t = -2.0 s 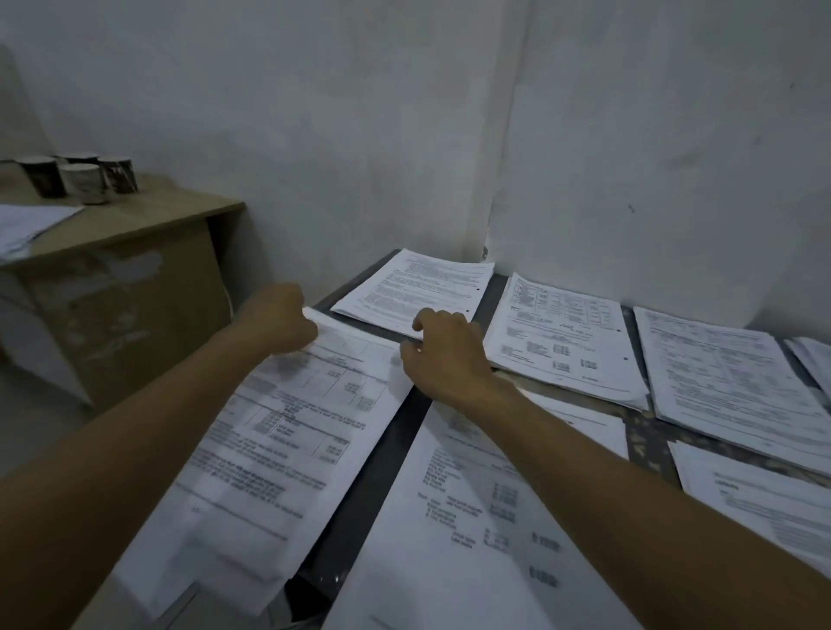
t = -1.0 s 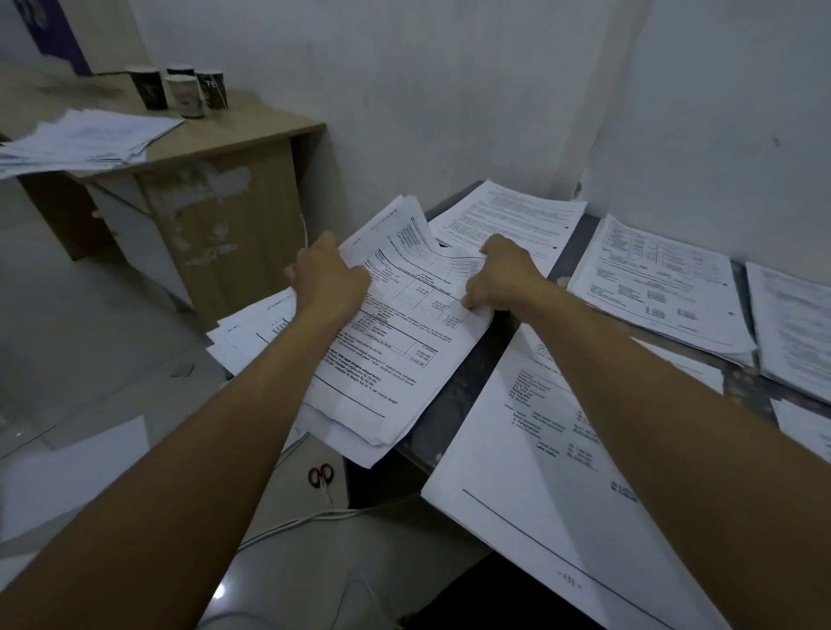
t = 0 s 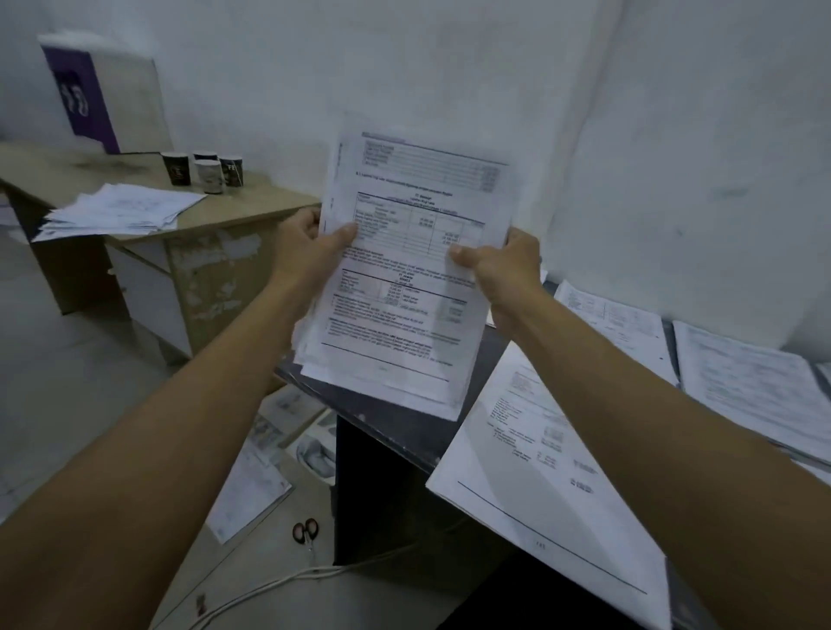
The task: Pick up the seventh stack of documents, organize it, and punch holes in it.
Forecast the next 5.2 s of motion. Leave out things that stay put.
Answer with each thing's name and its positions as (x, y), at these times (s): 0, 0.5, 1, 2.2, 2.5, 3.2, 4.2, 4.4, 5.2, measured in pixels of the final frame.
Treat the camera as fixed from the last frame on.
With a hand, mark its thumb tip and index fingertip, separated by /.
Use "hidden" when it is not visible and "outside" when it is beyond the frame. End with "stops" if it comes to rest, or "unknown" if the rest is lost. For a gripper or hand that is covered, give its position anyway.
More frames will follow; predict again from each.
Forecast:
document stack with printed tables: (405, 273) (415, 258) (512, 219) outside outside outside outside outside outside
left hand: (355, 224)/(344, 219) (365, 221)/(362, 211) (453, 177)/(449, 171) outside outside outside outside outside outside
right hand: (449, 247)/(463, 231) (461, 270)/(467, 255) (581, 213)/(588, 194) outside outside outside outside outside outside

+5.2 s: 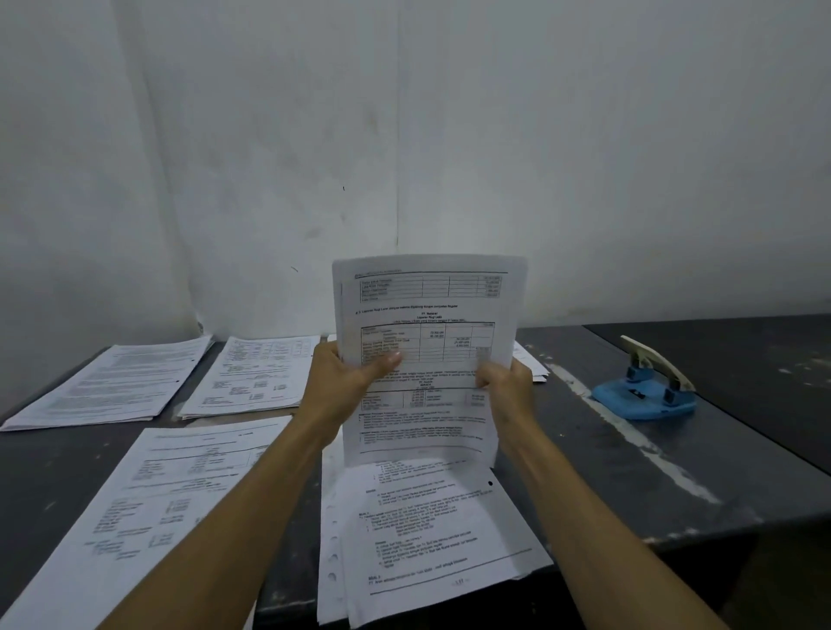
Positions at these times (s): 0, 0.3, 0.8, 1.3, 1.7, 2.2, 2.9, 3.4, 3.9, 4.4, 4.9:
document stack with printed tables: (423, 361) (426, 355) (486, 295) (548, 315) (558, 364) (593, 399) (615, 404) (617, 409) (619, 412) (606, 411) (616, 412)
blue hole punch: (645, 388) (645, 388) (645, 388) (645, 388) (645, 388) (666, 380) (667, 377) (667, 377) (666, 378) (664, 380) (662, 373)
left hand: (400, 353)/(391, 338) (401, 345)/(392, 333) (467, 288)/(456, 278) (524, 299)/(519, 289) (534, 343)/(528, 333) (561, 386)/(551, 377) (587, 389)/(564, 380) (592, 393)/(573, 386) stops
right hand: (473, 382)/(463, 368) (480, 376)/(469, 359) (559, 304)/(546, 307) (618, 321)/(597, 325) (636, 318)/(635, 313) (647, 336)/(630, 350) (634, 337)/(631, 359) (634, 340)/(632, 362) (635, 343)/(627, 357) (618, 370)/(614, 354) (616, 345)/(619, 338)

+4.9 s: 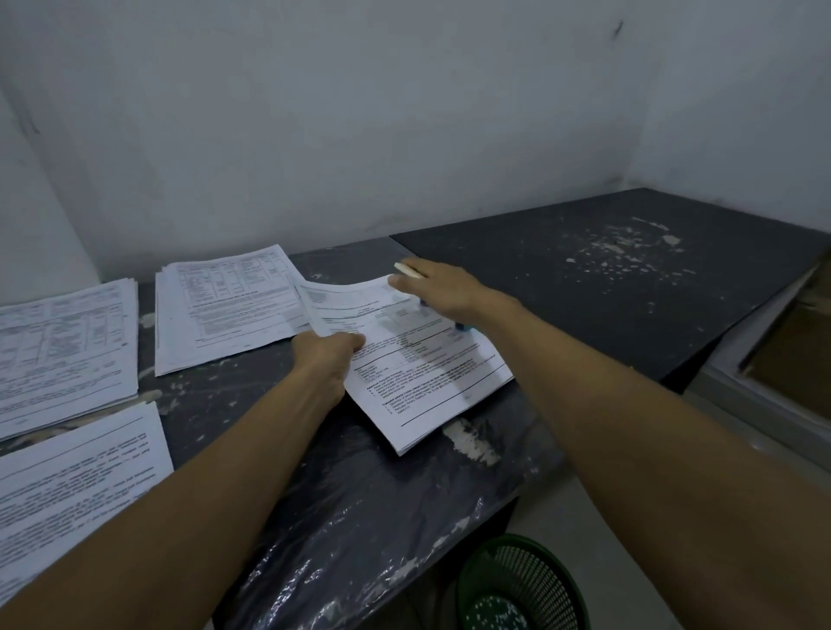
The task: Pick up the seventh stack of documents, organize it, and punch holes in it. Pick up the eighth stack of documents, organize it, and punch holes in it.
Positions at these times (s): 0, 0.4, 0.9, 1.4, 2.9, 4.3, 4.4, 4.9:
document stack with printed tables: (403, 356) (380, 348) (250, 352) (34, 470) outside outside outside outside
punched document stack with text paragraphs: (68, 487) (68, 487) (68, 487) (68, 487) outside outside hidden hidden
blue hole punch: (444, 301) (450, 309) (414, 337) stops
left hand: (367, 340)/(354, 332) (341, 332)/(325, 319) (197, 324)/(188, 303) outside outside outside outside outside
right hand: (389, 273)/(402, 258) (392, 259)/(399, 255) (348, 271)/(363, 219) (134, 440)/(152, 392) (128, 535)/(136, 512) outside outside outside

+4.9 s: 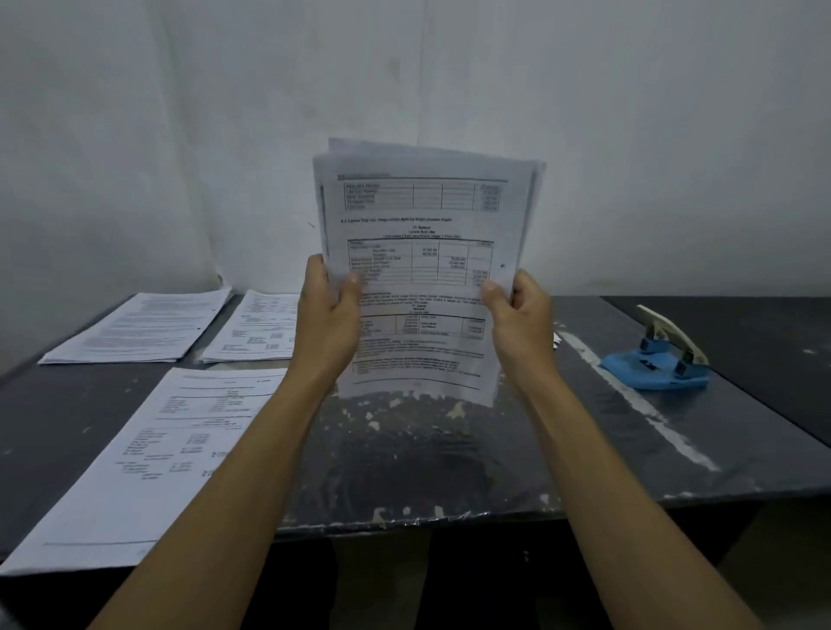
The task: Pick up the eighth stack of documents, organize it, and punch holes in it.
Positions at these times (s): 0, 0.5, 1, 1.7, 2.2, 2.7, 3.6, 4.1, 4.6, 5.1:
document stack with printed tables: (423, 278) (422, 306) (426, 319) (419, 320) (348, 331) (211, 417) (208, 455) (212, 451) (214, 417) (276, 296)
left hand: (352, 270)/(348, 265) (373, 277)/(355, 267) (388, 289)/(382, 277) (389, 298)/(381, 285) (303, 283)/(303, 278) (164, 376)/(160, 374) (152, 425)/(129, 410) (153, 425)/(134, 406) (161, 393)/(139, 400) (212, 300)/(205, 284)
right hand: (488, 283)/(485, 290) (485, 296)/(484, 297) (484, 317)/(486, 301) (476, 323)/(476, 308) (412, 311)/(406, 300) (270, 381)/(263, 376) (250, 423)/(264, 409) (252, 441)/(260, 418) (265, 414)/(278, 377) (342, 312)/(344, 284)

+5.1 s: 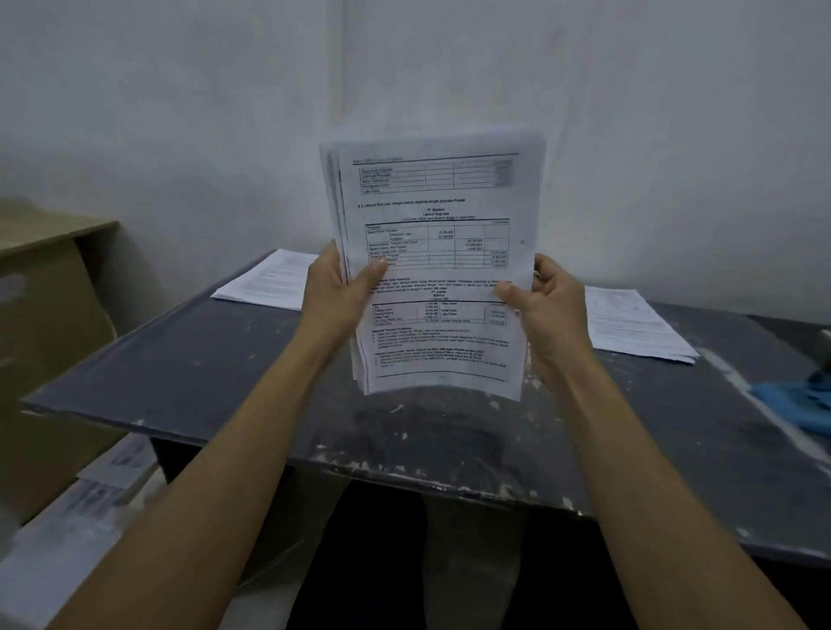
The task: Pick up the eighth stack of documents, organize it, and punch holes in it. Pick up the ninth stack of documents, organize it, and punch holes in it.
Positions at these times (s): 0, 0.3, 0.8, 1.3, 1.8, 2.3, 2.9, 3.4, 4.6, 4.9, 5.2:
document stack with printed tables: (436, 264) (476, 296) (478, 296) (481, 287) (480, 292) (480, 289) (480, 295) (479, 295) (597, 300) (637, 298) (635, 303)
left hand: (382, 260)/(374, 245) (421, 272)/(409, 259) (431, 266)/(419, 252) (437, 271)/(430, 256) (438, 272)/(428, 257) (439, 283)/(430, 267) (449, 238)/(444, 225) (447, 242)/(442, 229) (548, 281)/(551, 276) (589, 294)/(595, 292) (591, 300)/(593, 302)
right hand: (496, 288)/(502, 260) (527, 304)/(533, 285) (532, 305)/(533, 288) (538, 303)/(533, 287) (541, 310)/(532, 301) (538, 312)/(527, 303) (546, 270)/(546, 248) (567, 238)/(620, 167) (646, 299)/(646, 295) (686, 301)/(683, 294) (683, 293)/(676, 291)

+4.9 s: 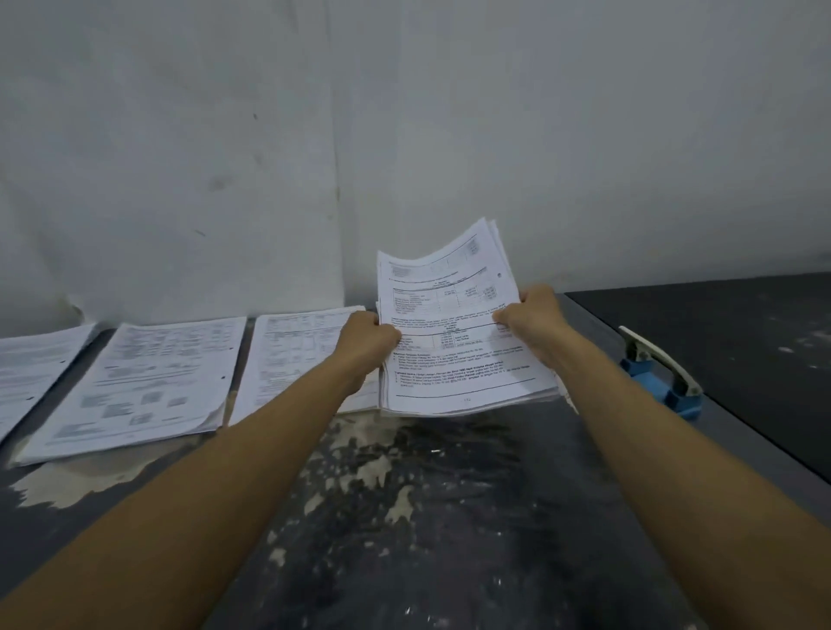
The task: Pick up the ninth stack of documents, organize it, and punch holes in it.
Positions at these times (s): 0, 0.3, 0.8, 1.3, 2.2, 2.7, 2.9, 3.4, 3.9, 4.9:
document stack with printed tables: (451, 327) (455, 325) (447, 346) (451, 346) (469, 321) (471, 281) (473, 320) (468, 332) (474, 338) (466, 325)
stack of white printed documents: outside outside outside (419, 279) hidden hidden hidden hidden hidden hidden
left hand: (397, 335)/(403, 331) (409, 331)/(410, 334) (411, 342)/(397, 340) (413, 345)/(397, 327) (429, 327)/(403, 313) (429, 269)/(420, 249) (442, 292)/(430, 272) (436, 298)/(420, 280) (437, 291)/(421, 268) (438, 274)/(412, 254)
right hand: (499, 319)/(496, 310) (499, 303)/(493, 300) (478, 328)/(487, 325) (476, 330)/(482, 323) (493, 317)/(491, 302) (507, 317)/(519, 289) (513, 343)/(527, 314) (516, 361)/(523, 335) (531, 362)/(532, 343) (537, 336)/(520, 325)

